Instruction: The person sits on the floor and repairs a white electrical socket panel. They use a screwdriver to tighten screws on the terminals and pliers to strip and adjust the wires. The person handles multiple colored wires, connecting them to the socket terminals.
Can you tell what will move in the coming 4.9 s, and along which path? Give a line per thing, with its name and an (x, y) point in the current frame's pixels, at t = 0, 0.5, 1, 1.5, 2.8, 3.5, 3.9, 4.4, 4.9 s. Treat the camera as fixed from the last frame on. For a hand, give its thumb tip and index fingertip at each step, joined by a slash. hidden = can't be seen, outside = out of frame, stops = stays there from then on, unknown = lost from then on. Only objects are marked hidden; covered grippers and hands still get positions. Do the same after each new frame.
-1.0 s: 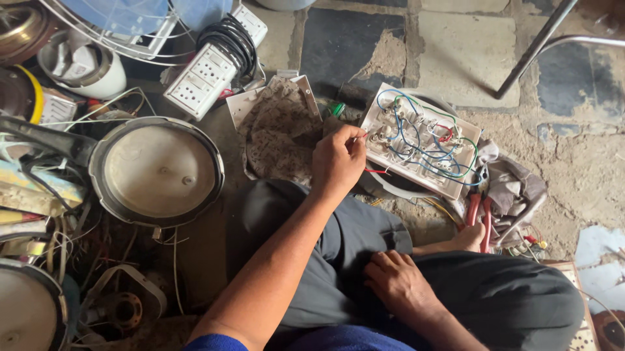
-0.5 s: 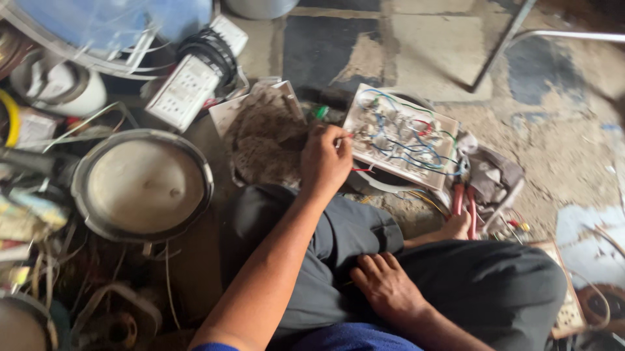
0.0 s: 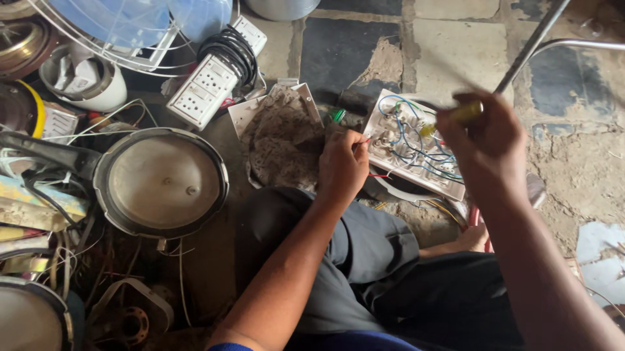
yellow-handled screwdriver: (451, 118) (405, 108) (405, 109) (407, 112) (401, 117) (392, 137) stops
right hand: (442, 125)/(457, 102) (406, 106)/(411, 73) (402, 108)/(412, 75) (404, 112)/(414, 81) (398, 122)/(396, 96) (382, 148)/(389, 135) (383, 143)/(384, 138) (380, 150)/(388, 137) (380, 145)/(378, 135)

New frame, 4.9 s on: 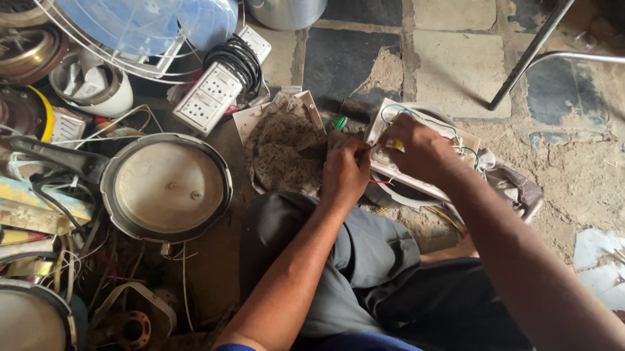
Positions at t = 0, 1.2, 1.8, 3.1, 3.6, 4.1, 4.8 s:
right hand: (380, 151)/(378, 141) (459, 194)/(456, 187) (461, 193)/(458, 183) (460, 193)/(460, 186) (460, 193)/(462, 185) (457, 195)/(467, 167) (456, 192)/(461, 167)

